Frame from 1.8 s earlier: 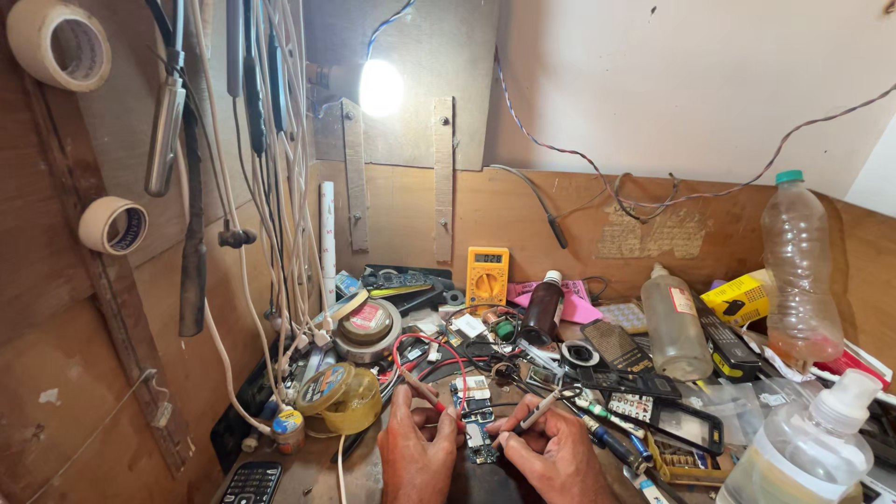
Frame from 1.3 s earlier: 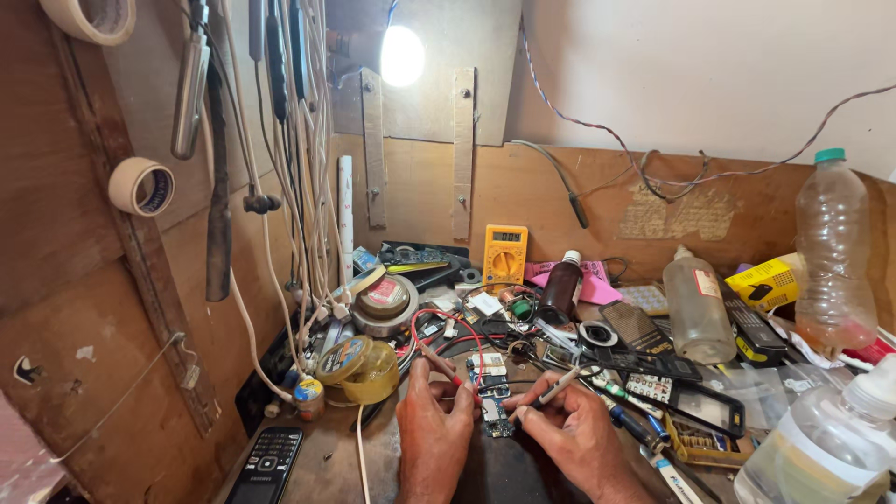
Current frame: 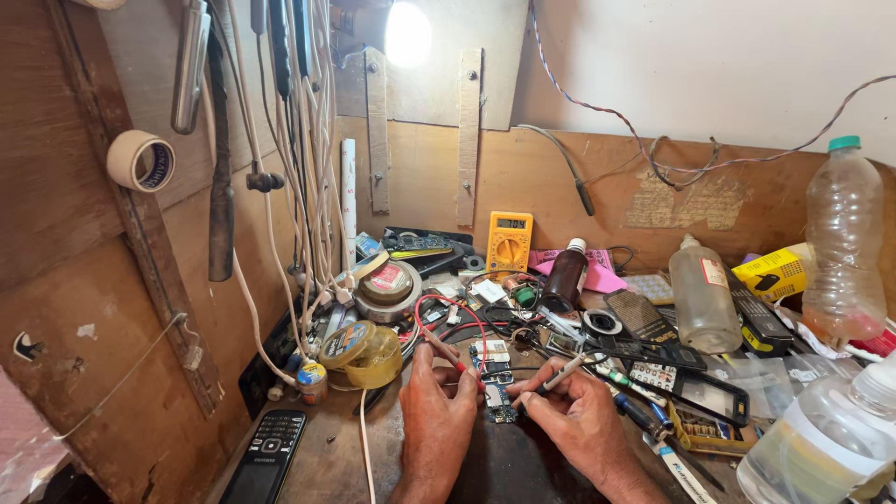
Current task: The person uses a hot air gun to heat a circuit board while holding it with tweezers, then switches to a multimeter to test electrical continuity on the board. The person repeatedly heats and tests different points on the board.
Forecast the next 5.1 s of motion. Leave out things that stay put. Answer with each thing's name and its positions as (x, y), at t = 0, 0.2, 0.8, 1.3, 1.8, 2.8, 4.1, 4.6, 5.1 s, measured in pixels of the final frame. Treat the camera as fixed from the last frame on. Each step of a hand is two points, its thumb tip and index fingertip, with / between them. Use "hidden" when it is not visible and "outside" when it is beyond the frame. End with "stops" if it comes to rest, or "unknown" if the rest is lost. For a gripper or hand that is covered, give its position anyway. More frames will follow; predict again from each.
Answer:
red multimeter probe: (447, 353) (446, 352) (446, 353) (447, 357) (447, 355) (473, 335) (430, 342) stops
grey-black multimeter probe: (557, 377) (558, 376) (559, 376) (556, 379) (559, 377) (511, 359) (427, 311) stops
left hand: (471, 370)/(456, 358) (471, 369)/(456, 358) (471, 371)/(454, 358) (471, 370)/(451, 353) (469, 371)/(452, 355) (498, 366)/(487, 356) (483, 374)/(454, 319) (497, 402)/(477, 345) (505, 422)/(471, 344)
right hand: (529, 397)/(530, 394) (529, 398)/(529, 393) (529, 399)/(529, 394) (526, 401)/(529, 396) (527, 401)/(530, 396) (520, 385)/(514, 364) (539, 359)/(540, 359) (540, 358)/(539, 360) (551, 357)/(551, 362)

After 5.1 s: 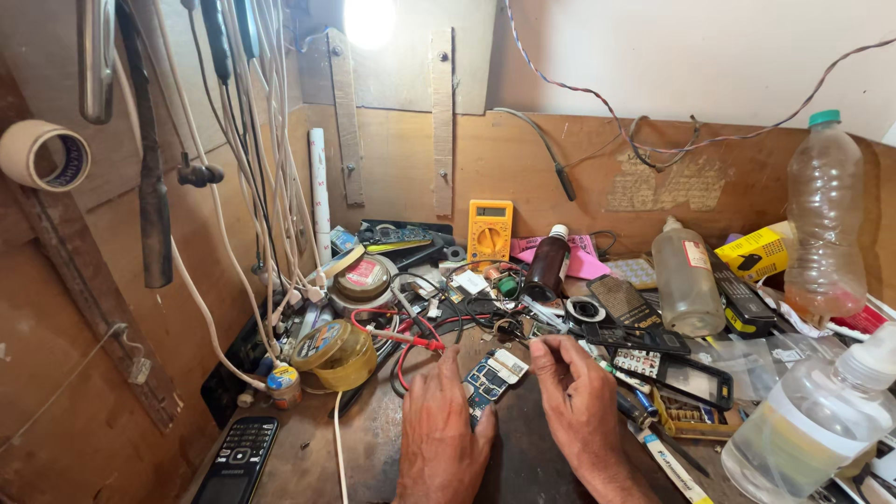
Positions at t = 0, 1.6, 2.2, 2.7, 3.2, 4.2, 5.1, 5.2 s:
hot air gun with red hose: hidden hidden hidden hidden hidden (444, 446) (459, 318) (415, 301)
right hand: (535, 347)/(535, 351) (548, 355)/(554, 351) (539, 356)/(545, 358) (531, 350)/(536, 352) (536, 355)/(539, 355) (456, 417)/(485, 365) (482, 351)/(543, 262) (506, 345)/(580, 271)

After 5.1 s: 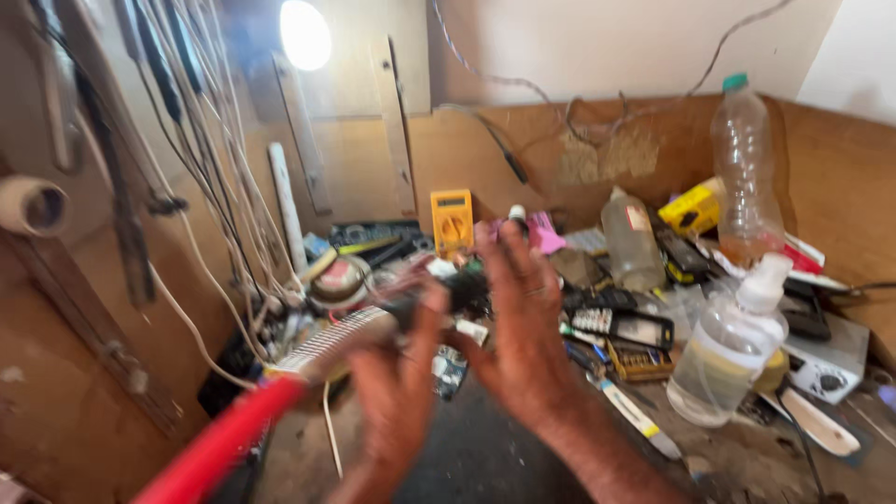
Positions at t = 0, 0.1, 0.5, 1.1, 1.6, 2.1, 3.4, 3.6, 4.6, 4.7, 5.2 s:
hot air gun with red hose: (427, 302) (382, 292) (386, 283) (425, 280) (416, 262) (450, 281) (418, 273) (429, 274) (436, 286) (437, 280) (443, 281)
left hand: (430, 294)/(424, 274) (381, 265)/(387, 250) (392, 216)/(386, 250) (435, 207)/(434, 245) (439, 198)/(442, 230) (457, 212)/(453, 242) (440, 207)/(441, 241) (448, 208)/(445, 242) (456, 218)/(448, 254) (454, 215)/(448, 247) (459, 215)/(459, 241)
right hand: (451, 330)/(493, 242) (474, 322)/(530, 246) (506, 307)/(533, 284) (514, 300)/(534, 285) (528, 297)/(548, 284) stops

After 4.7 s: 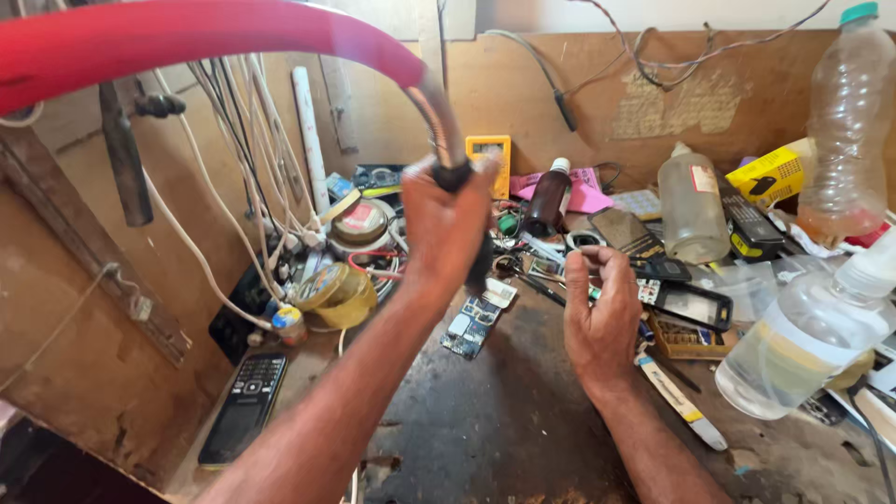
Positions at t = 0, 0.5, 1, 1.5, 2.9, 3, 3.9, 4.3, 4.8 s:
hot air gun with red hose: (466, 231) (473, 232) (464, 237) (461, 235) (471, 244) (476, 240) (450, 226) (482, 244) (470, 245)

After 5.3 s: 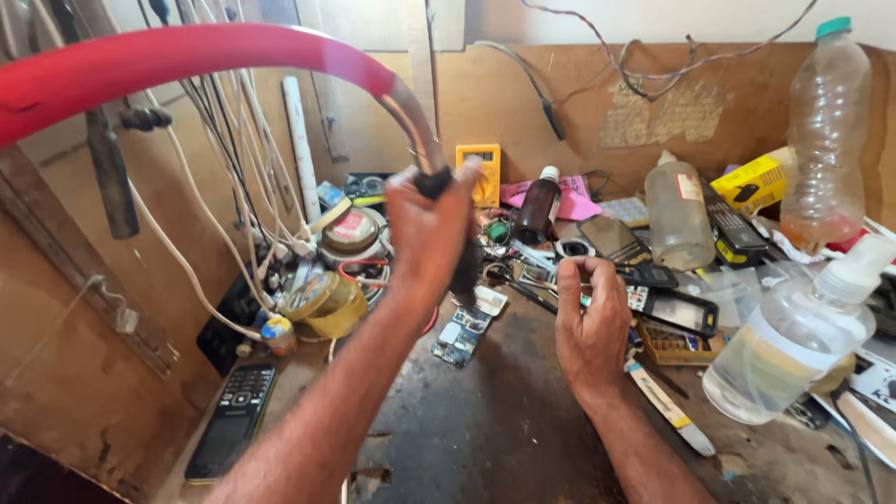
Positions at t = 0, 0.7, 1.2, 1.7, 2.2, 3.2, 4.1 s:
hot air gun with red hose: (452, 239) (448, 232) (451, 233) (459, 246) (460, 242) (470, 244) (439, 237)

